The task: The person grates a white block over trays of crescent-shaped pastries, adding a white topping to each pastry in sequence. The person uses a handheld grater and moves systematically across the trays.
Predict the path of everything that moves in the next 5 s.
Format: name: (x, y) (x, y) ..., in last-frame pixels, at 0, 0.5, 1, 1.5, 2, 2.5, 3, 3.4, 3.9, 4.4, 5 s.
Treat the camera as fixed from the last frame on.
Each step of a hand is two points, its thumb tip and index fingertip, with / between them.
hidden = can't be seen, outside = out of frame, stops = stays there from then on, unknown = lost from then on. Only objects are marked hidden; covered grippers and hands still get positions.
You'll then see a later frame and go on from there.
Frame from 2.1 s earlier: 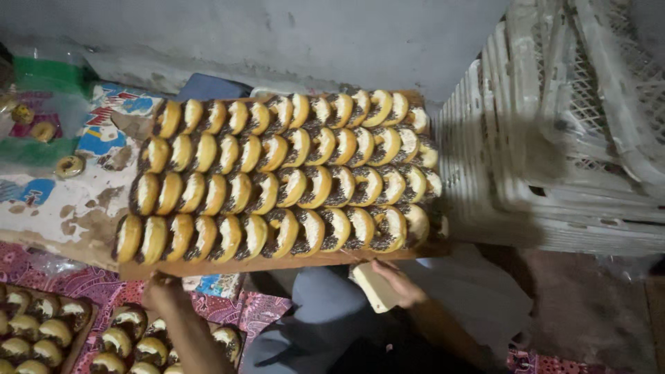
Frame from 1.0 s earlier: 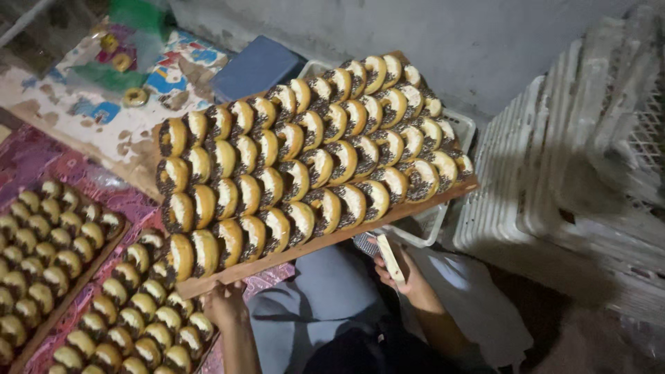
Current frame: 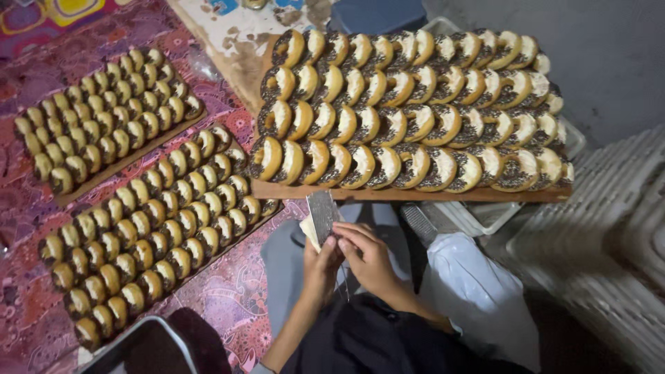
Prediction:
wooden tray of chocolate-sprinkled donuts: (410, 114) (410, 114) (410, 114) (410, 114) (410, 114) (410, 114) (415, 119) (416, 123) (408, 128) (424, 120) (421, 114)
white cheese block: (312, 231) (363, 227) (372, 236) (394, 246) (510, 305) (495, 279) (423, 214) (418, 217) (437, 218) (454, 246) (423, 237)
small metal hand grater: (322, 214) (335, 226) (286, 232) (371, 236) (434, 249) (436, 272) (223, 175) (237, 164) (248, 217) (289, 233) (301, 219)
left hand: (334, 238)/(331, 221) (339, 251)/(330, 221) (307, 252)/(308, 242) (389, 247)/(357, 200) (439, 267)/(440, 251) (423, 286)/(422, 276) (243, 178)/(249, 181) (257, 169)/(256, 165) (271, 213)/(268, 207) (309, 229)/(313, 225) (319, 219)/(319, 215)
right hand: (342, 242)/(335, 228) (360, 238)/(361, 227) (371, 250)/(381, 219) (384, 255)/(409, 218) (504, 305)/(542, 294) (489, 286)/(515, 266) (429, 216)/(424, 200) (423, 218)/(421, 205) (442, 221)/(440, 208) (464, 246)/(453, 231) (426, 239)/(439, 211)

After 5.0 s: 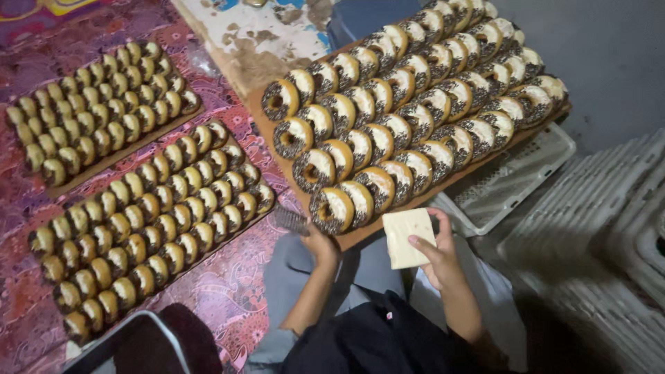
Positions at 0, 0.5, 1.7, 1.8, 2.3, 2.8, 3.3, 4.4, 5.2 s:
wooden tray of chocolate-sprinkled donuts: (407, 114) (405, 113) (394, 123) stops
white cheese block: (409, 238) (380, 231) (323, 211) (322, 210) (329, 206) (321, 216) (321, 210) (348, 208) (354, 194)
small metal hand grater: (291, 220) (280, 224) (328, 229) (329, 232) (344, 260) (321, 221) (323, 224) (349, 207) (387, 260)
left hand: (308, 220)/(309, 216) (298, 231)/(300, 234) (341, 245)/(336, 232) (345, 250)/(338, 234) (352, 284)/(347, 271) (336, 241)/(331, 231) (341, 245)/(334, 234) (365, 230)/(365, 230) (387, 282)/(396, 296)
right hand: (412, 240)/(425, 212) (376, 241)/(391, 202) (324, 218)/(324, 181) (323, 216)/(324, 180) (327, 206)/(332, 170) (321, 220)/(321, 182) (321, 212)/(320, 178) (347, 211)/(345, 173) (350, 194)/(352, 161)

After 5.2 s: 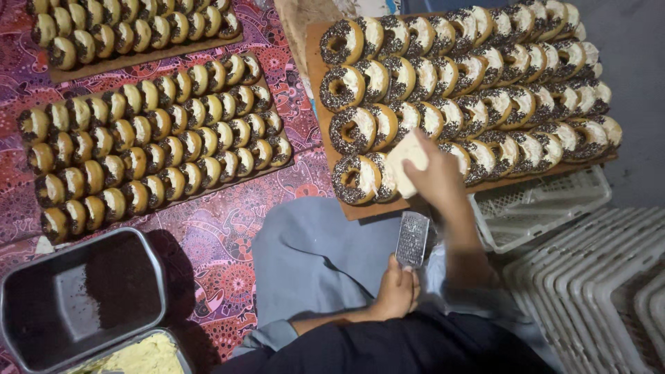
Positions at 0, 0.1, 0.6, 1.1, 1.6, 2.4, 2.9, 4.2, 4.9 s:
white cheese block: (408, 164) (427, 163) (409, 172) (395, 164) (454, 167) (428, 158) (490, 160) (513, 157) (370, 118)
small metal hand grater: (412, 239) (412, 230) (388, 181) (397, 206) (418, 198) (425, 199) (442, 197) (449, 203) (358, 137)
left hand: (407, 261)/(412, 276) (410, 255)/(413, 271) (400, 206)/(405, 213) (404, 228)/(408, 238) (421, 227)/(420, 229) (433, 224)/(434, 231) (443, 222)/(442, 224) (450, 235)/(448, 231) (373, 158)/(371, 157)
right hand: (405, 163)/(417, 129) (425, 163)/(442, 128) (406, 173)/(419, 136) (395, 165)/(406, 134) (446, 166)/(467, 128) (428, 158)/(442, 126) (485, 157)/(509, 121) (507, 156)/(534, 121) (369, 117)/(377, 82)

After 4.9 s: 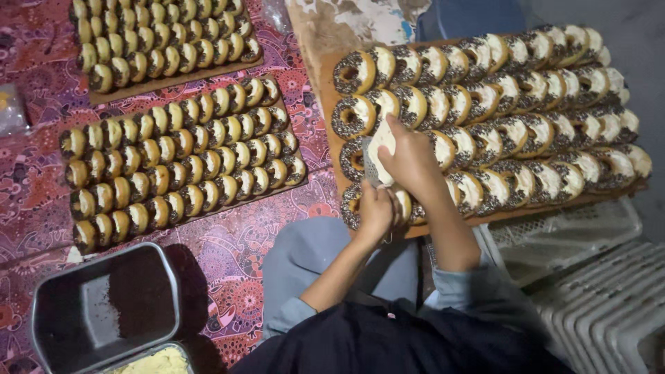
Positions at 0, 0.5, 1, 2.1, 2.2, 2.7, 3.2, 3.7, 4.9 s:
white cheese block: (382, 149) (378, 140) (414, 132) (416, 140) (436, 133) (444, 138) (433, 137) (502, 147) (538, 227)
small metal hand grater: (371, 164) (380, 171) (409, 193) (419, 210) (422, 199) (424, 148) (432, 172) (426, 233) (464, 222)
left hand: (385, 185)/(383, 184) (390, 191)/(387, 191) (412, 220)/(414, 222) (419, 237)/(420, 236) (424, 224)/(425, 227) (439, 173)/(438, 174) (438, 190)/(435, 192) (424, 262)/(423, 260) (457, 252)/(459, 260)
right hand: (381, 148)/(390, 114) (379, 139)/(387, 109) (410, 131)/(423, 98) (415, 137)/(427, 105) (432, 133)/(445, 100) (441, 136)/(452, 103) (432, 130)/(443, 104) (504, 143)/(527, 118) (529, 228)/(571, 199)

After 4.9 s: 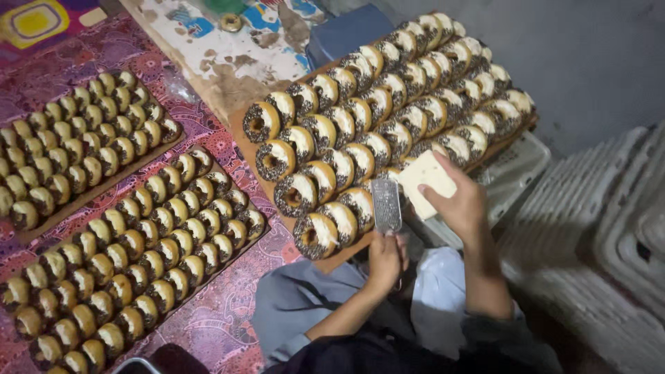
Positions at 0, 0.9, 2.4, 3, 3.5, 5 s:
white cheese block: (427, 184) (368, 140) (364, 140) (420, 165) (409, 166) (382, 124)
small metal hand grater: (387, 205) (359, 161) (384, 181) (399, 178) (413, 193) (397, 156)
left hand: (392, 232)/(396, 238) (382, 175)/(381, 175) (396, 200)/(402, 205) (419, 197)/(425, 205) (430, 208)/(429, 206) (410, 170)/(414, 175)
right hand: (422, 188)/(438, 153) (367, 146)/(362, 119) (361, 137)/(357, 114) (419, 167)/(415, 139) (407, 166)/(405, 140) (379, 124)/(376, 102)

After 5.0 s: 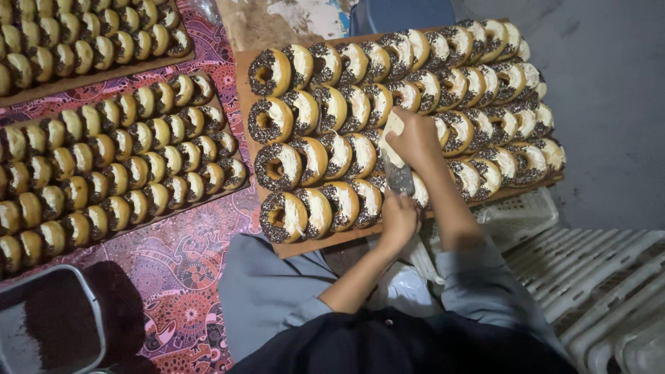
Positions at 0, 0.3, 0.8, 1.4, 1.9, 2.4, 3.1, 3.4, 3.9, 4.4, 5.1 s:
white cheese block: (394, 135) (412, 138) (440, 198) (432, 191) (473, 179) (437, 199) (468, 174) (468, 151) (428, 139) (427, 137) (477, 194)
small metal hand grater: (398, 172) (412, 223) (418, 201) (432, 247) (424, 192) (423, 208) (436, 234) (430, 170) (419, 158) (422, 192) (444, 192)
left hand: (406, 193)/(407, 199) (413, 250)/(415, 253) (429, 225)/(429, 233) (432, 276)/(432, 274) (431, 217)/(433, 227) (436, 232)/(434, 234) (431, 266)/(429, 260) (432, 194)/(427, 194) (426, 168)/(420, 169) (422, 218)/(425, 229) (453, 219)/(451, 223)
right hand: (390, 134)/(397, 108) (409, 136)/(416, 105) (434, 195)/(443, 163) (429, 190)/(436, 162) (468, 177)/(483, 144) (434, 194)/(443, 167) (465, 174)/(478, 143) (463, 151)/(476, 117) (427, 138)/(434, 113) (423, 133)/(430, 109) (472, 190)/(487, 162)

